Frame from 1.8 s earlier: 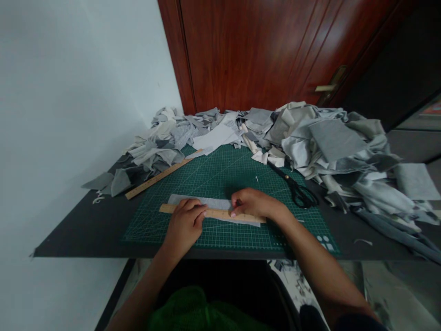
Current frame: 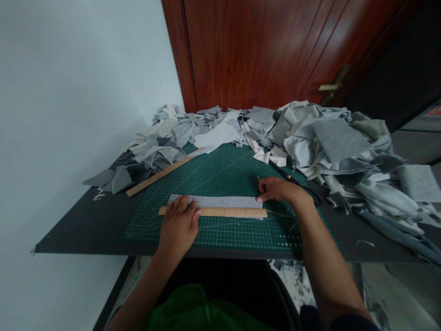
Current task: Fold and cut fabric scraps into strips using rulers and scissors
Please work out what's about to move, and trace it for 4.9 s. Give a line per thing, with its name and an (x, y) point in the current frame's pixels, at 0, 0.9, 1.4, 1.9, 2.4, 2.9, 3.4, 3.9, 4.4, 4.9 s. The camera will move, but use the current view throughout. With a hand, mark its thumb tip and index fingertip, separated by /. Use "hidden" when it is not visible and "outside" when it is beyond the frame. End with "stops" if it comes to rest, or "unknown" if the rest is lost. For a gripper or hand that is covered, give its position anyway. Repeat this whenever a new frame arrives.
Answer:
left hand: (197, 211)/(198, 205) (192, 208)/(192, 199) (214, 216)/(220, 207) (211, 215)/(221, 208) (211, 214)/(222, 208) (208, 218)/(222, 209) (211, 219)/(220, 210) (212, 218)/(221, 211) (214, 217)/(221, 210) (212, 214)/(221, 209)
right hand: (259, 201)/(262, 195) (255, 209)/(257, 207) (239, 214)/(243, 211) (241, 214)/(243, 213) (247, 214)/(246, 211) (246, 216)/(248, 215) (247, 216)/(248, 216) (247, 217)/(249, 216) (247, 215)/(249, 215) (260, 210)/(260, 208)

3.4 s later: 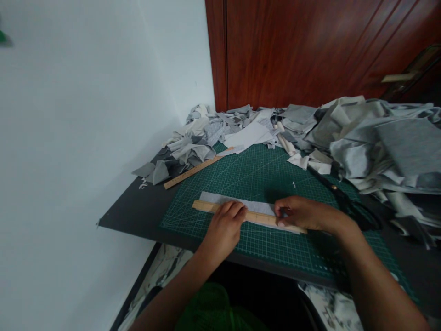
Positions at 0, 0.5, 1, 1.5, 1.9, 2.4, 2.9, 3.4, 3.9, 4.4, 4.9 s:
right hand: (280, 224)/(281, 223) (280, 225)/(283, 224) (281, 223)/(282, 223) (297, 219)/(295, 217) (298, 223)/(297, 218) (291, 221)/(296, 217) (277, 228)/(278, 225) (276, 225)/(280, 225) (277, 227)/(280, 225) (278, 226)/(280, 224) (279, 223)/(278, 217)

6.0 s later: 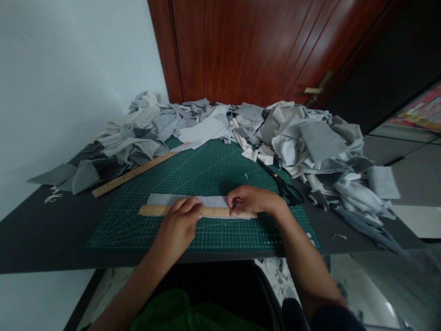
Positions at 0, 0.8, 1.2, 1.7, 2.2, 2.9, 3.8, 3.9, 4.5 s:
left hand: (195, 214)/(206, 208) (196, 214)/(207, 208) (196, 214)/(209, 208) (176, 209)/(185, 198) (205, 228)/(209, 219) (203, 224)/(210, 221) (203, 208)/(206, 215) stops
right hand: (233, 216)/(232, 212) (232, 217)/(231, 212) (232, 217)/(231, 212) (233, 218)/(232, 213) (231, 220)/(233, 217) (232, 218)/(232, 215) (231, 194)/(226, 191) (226, 191)/(226, 189) (224, 220)/(213, 219)

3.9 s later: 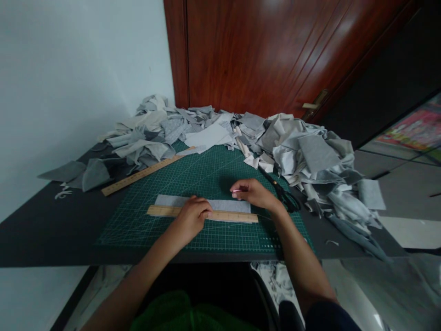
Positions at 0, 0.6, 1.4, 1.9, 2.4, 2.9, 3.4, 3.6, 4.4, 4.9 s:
small pink tailor's chalk: (236, 191) hidden hidden hidden hidden hidden (232, 222) (226, 220) hidden hidden
right hand: (231, 195)/(230, 194) (228, 223)/(219, 221) (215, 226)/(205, 224) (220, 225)/(209, 226) (220, 226)/(211, 227) (230, 224)/(224, 226) (238, 223)/(226, 219) (233, 226)/(222, 218) (222, 227)/(210, 221) (218, 223)/(216, 227)

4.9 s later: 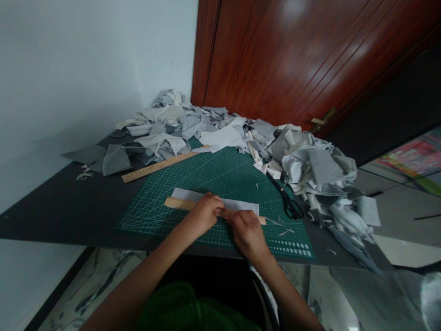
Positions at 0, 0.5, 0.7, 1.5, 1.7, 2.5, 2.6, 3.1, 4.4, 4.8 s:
right hand: (231, 220)/(227, 224) (232, 220)/(222, 218) (233, 221)/(224, 221) (245, 224)/(238, 225) (256, 227)/(249, 228) (256, 225)/(248, 225) (256, 224)/(249, 225) (253, 224)/(247, 225) (256, 224)/(248, 225) (268, 226)/(260, 227)

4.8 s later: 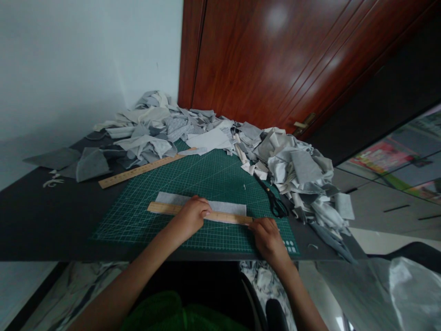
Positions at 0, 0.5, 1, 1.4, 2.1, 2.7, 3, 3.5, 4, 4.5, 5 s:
small pink tailor's chalk: hidden hidden hidden hidden hidden (221, 283) (210, 276) (190, 264) hidden hidden hidden
left hand: (204, 211)/(211, 219) (205, 211)/(211, 218) (205, 211)/(211, 218) (205, 211)/(211, 217) (204, 221)/(212, 222) (229, 249)/(217, 217) (241, 259)/(218, 218) (187, 189)/(206, 201) (182, 187)/(204, 201) (181, 189)/(203, 205) (180, 190)/(202, 206)
right hand: (256, 227)/(248, 229) (254, 226)/(245, 228) (254, 228)/(245, 227) (255, 227)/(245, 227) (253, 224)/(247, 223) (223, 287)/(220, 292) outside (201, 266)/(192, 273) (200, 227)/(189, 227) (204, 229)/(198, 227) (202, 226)/(198, 225)

